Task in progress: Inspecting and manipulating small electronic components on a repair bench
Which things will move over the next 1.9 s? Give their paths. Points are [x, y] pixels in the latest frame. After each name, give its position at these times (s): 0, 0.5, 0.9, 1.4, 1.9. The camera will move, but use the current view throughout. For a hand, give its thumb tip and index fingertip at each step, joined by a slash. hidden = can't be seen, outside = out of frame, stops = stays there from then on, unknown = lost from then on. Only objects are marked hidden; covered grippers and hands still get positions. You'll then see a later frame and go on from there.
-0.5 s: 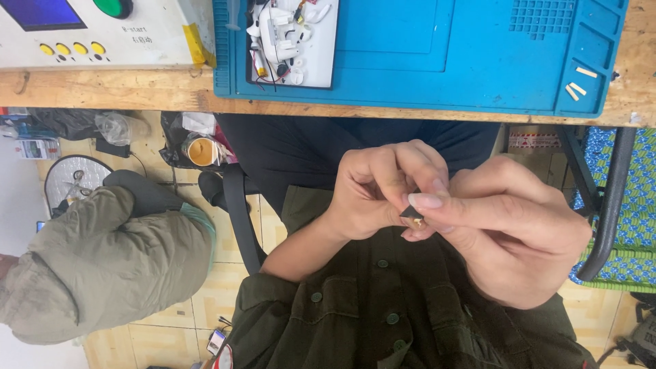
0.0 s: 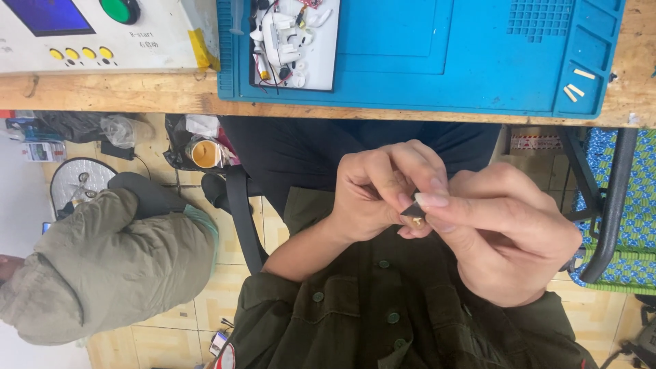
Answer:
left hand: [416, 224]/[400, 207] [411, 213]/[395, 204] [415, 222]/[394, 208] [406, 211]/[394, 202] [395, 208]/[392, 203]
right hand: [429, 211]/[439, 201] [424, 208]/[429, 197] [423, 208]/[434, 197] [423, 207]/[427, 193] [413, 207]/[421, 193]

